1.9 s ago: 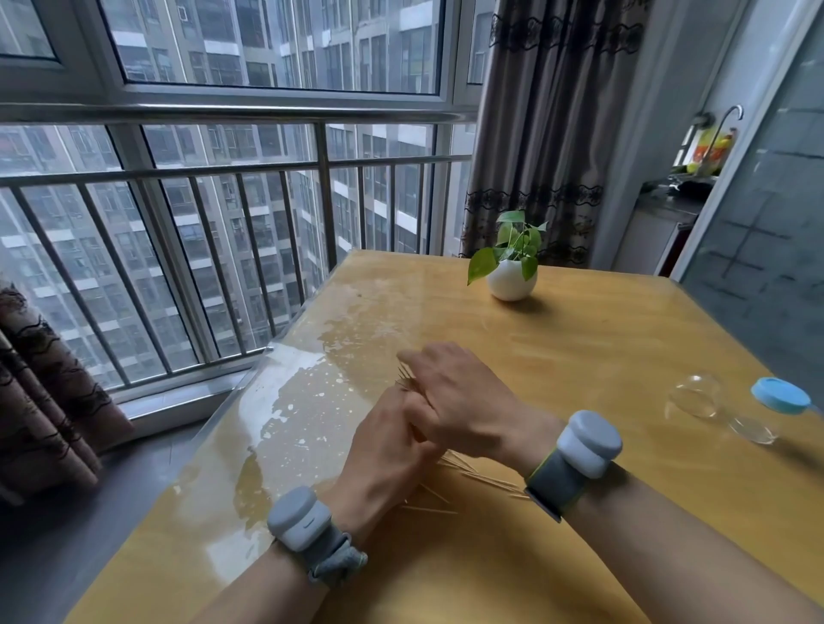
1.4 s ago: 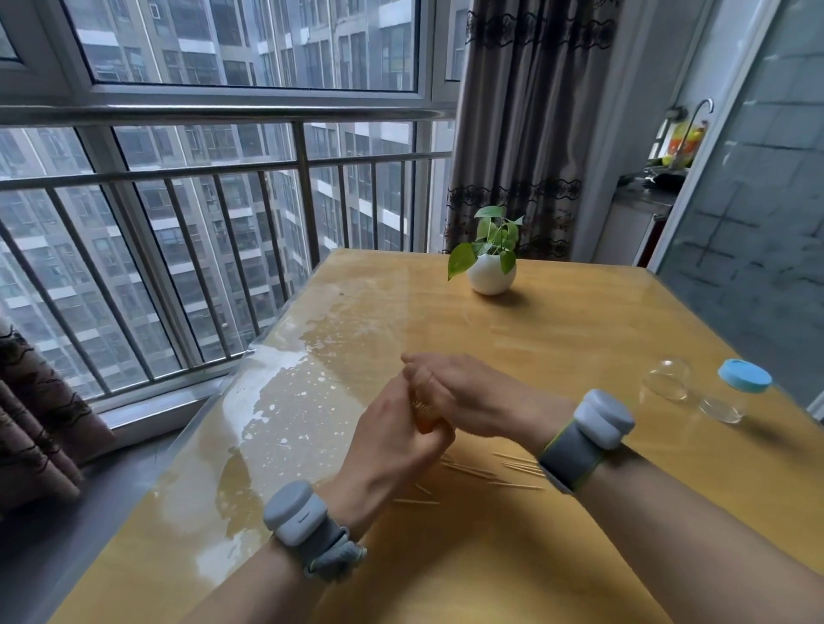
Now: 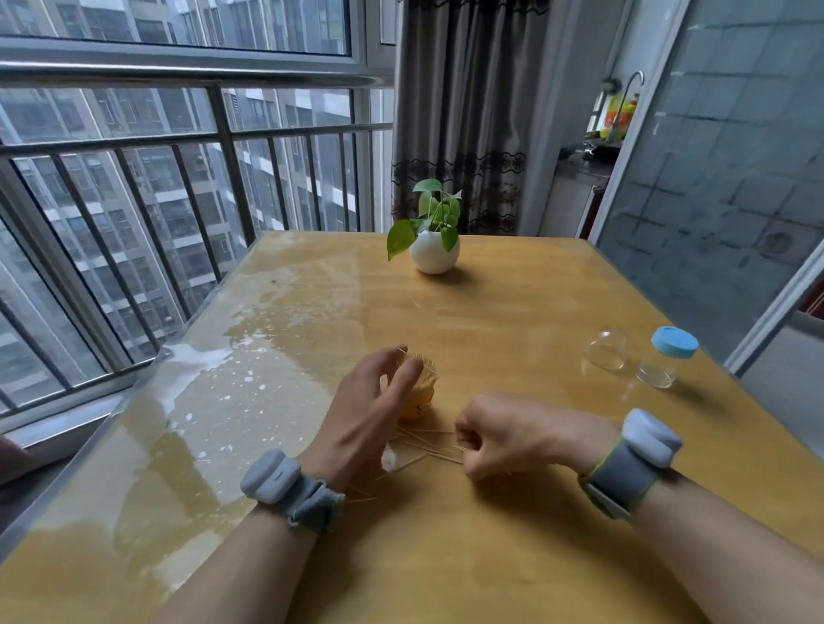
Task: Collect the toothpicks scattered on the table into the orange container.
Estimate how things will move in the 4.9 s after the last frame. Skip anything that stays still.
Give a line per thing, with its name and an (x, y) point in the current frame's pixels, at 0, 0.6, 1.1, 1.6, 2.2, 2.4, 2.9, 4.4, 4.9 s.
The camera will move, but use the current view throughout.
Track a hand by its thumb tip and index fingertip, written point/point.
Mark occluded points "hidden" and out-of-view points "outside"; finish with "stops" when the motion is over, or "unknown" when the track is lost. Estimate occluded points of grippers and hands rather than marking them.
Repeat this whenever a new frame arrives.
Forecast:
wooden toothpick: (449, 449) (438, 329) (415, 347) hidden hidden hidden hidden hidden hidden
left hand: (421, 360)/(411, 347) (413, 337)/(418, 341) (413, 351)/(420, 350) (405, 336)/(412, 334) (413, 344)/(419, 341) (409, 346)/(419, 334) (373, 371)/(381, 351) (389, 436)/(393, 418) (385, 461)/(394, 421)
right hand: (471, 460)/(478, 457) (436, 325)/(438, 334) (421, 355)/(419, 364) (436, 352)/(425, 351) (427, 349)/(427, 352) (430, 345)/(430, 360) (438, 445)/(446, 422) (423, 349)/(413, 338) (440, 406)/(448, 402)

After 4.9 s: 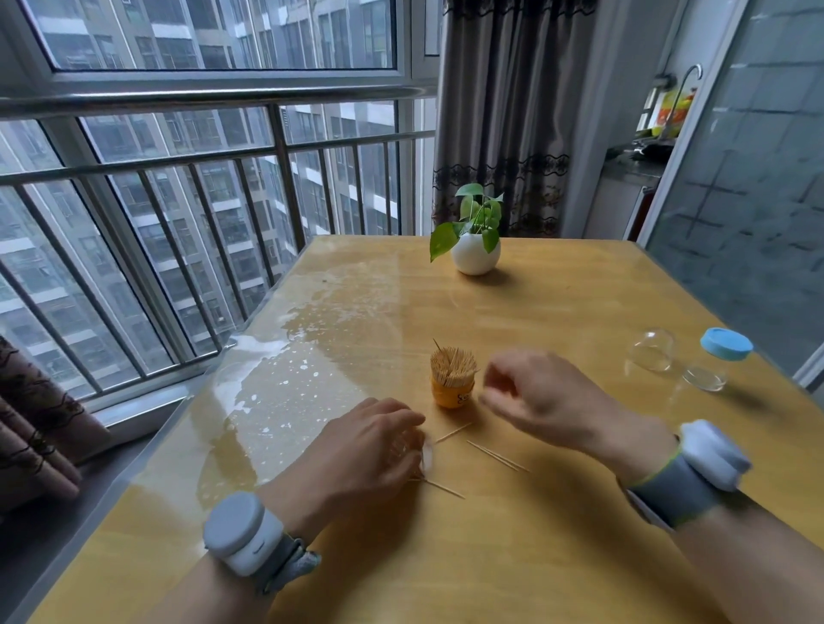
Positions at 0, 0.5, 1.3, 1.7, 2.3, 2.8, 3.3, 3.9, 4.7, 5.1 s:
wooden toothpick: hidden hidden hidden hidden (382, 475) (382, 475) (382, 475) (382, 475) (382, 475) (390, 436)
wooden toothpick: (452, 434) (452, 434) (452, 434) (452, 434) (452, 434) (458, 391) (465, 350) hidden hidden hidden
wooden toothpick: (501, 458) (501, 458) (501, 458) (465, 456) (455, 358) hidden hidden hidden hidden hidden
left hand: (426, 440)/(434, 406) (412, 457)/(417, 441) (393, 445)/(396, 449) (400, 462)/(384, 460) (411, 354)/(413, 362) (448, 351)/(448, 353) (406, 356)/(412, 339) (395, 375)/(404, 376) (386, 428)/(392, 424) (379, 449)/(385, 452)
right hand: (478, 392)/(485, 390) (486, 463)/(492, 451) (476, 386)/(485, 388) (471, 465)/(488, 450) (467, 349)/(467, 351) (449, 422)/(450, 421) (476, 355)/(480, 359) (429, 420)/(448, 420) (422, 410)/(437, 414) (456, 337)/(461, 341)

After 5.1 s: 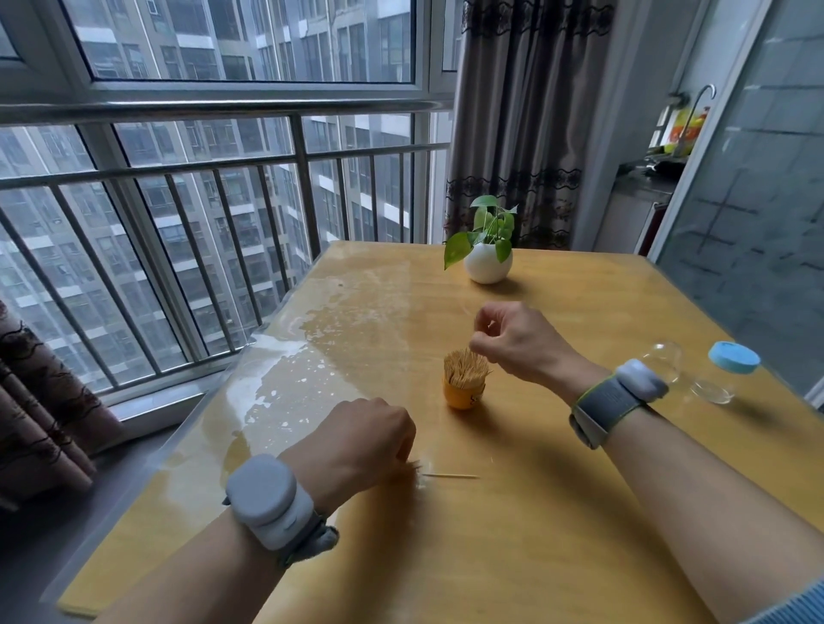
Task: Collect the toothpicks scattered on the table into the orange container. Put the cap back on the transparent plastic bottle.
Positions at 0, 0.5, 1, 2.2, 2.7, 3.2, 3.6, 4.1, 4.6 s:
orange toothpick container: (463, 383) (463, 383) (463, 383) (459, 376) (475, 383) (491, 376) (482, 379) (522, 366) (526, 363)
clear dome cap: (662, 358) (662, 358) (662, 358) (662, 358) (662, 358) (662, 358) (662, 358) (662, 358) (629, 362)
wooden toothpick: (407, 434) (418, 387) (427, 344) hidden hidden hidden hidden hidden hidden
left hand: (395, 447)/(400, 450) (414, 458)/(389, 456) (427, 353)/(422, 365) (487, 393)/(472, 375) (503, 394)/(491, 374) (510, 397)/(498, 374) (517, 388)/(504, 373) (530, 395)/(515, 380) (530, 398)/(511, 375)
right hand: (471, 343)/(476, 347) (456, 451)/(460, 454) (473, 403)/(477, 403) (431, 329)/(439, 358) (440, 335)/(448, 313) (460, 330)/(466, 302) (454, 356)/(459, 329) (520, 310)/(511, 310) (617, 349)/(622, 345)

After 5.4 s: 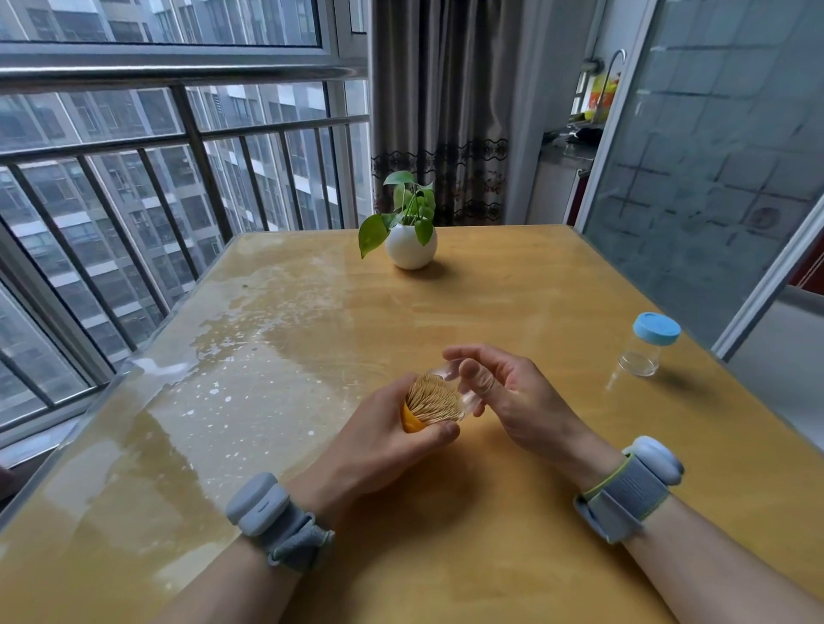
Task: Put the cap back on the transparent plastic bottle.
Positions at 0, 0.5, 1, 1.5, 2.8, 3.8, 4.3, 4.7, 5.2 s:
orange toothpick container: (426, 405) (422, 408) (425, 402) (427, 404) (427, 392) (444, 403) (444, 397) (427, 390) (439, 377)
clear dome cap: (461, 386) (453, 391) (454, 385) (448, 391) (454, 391) (473, 383) (472, 390) (463, 376) (454, 355)
left hand: (459, 424)/(449, 395) (464, 419)/(441, 398) (468, 419)/(438, 393) (458, 417)/(439, 387) (452, 386)/(432, 397) (448, 373)/(441, 393) (465, 414)/(456, 388) (462, 425)/(438, 336) (484, 392)/(452, 355)
right hand: (463, 360)/(441, 350) (461, 362)/(441, 347) (467, 357)/(451, 357) (464, 360)/(448, 359) (467, 353)/(456, 374) (479, 347)/(465, 365) (470, 353)/(458, 370) (447, 378)/(445, 329) (448, 377)/(457, 323)

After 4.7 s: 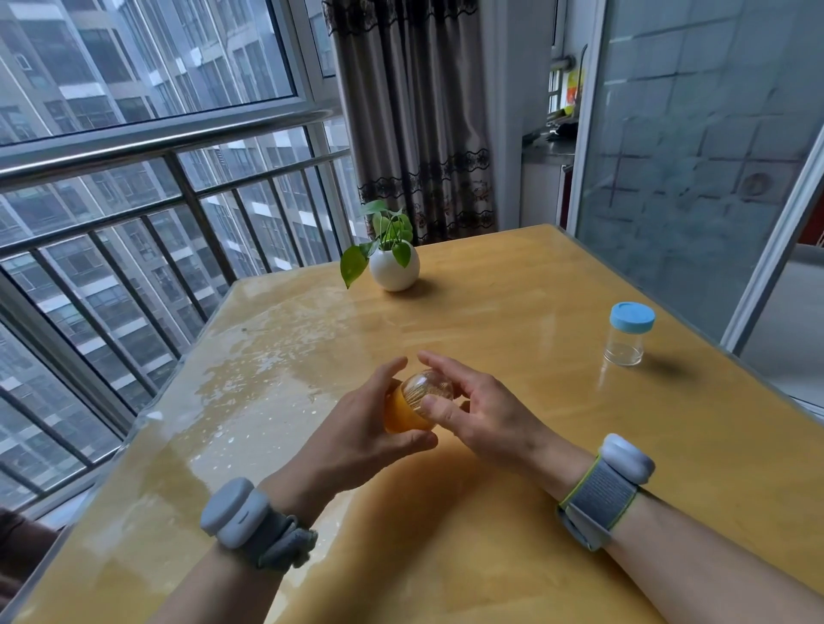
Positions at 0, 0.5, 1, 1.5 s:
orange toothpick container: (406, 408) (418, 394) (440, 369) (400, 367)
clear dome cap: (429, 391) (423, 372) (436, 347) (396, 347)
clear bottle with blue lid: (628, 333) (628, 333) (628, 333) (481, 339)
left hand: (440, 438)/(412, 355) (459, 403)/(430, 371) (470, 380)/(444, 363) (418, 380)/(373, 333)
right hand: (419, 394)/(417, 348) (423, 393)/(429, 340) (599, 316)/(656, 288) (463, 351)/(480, 310)

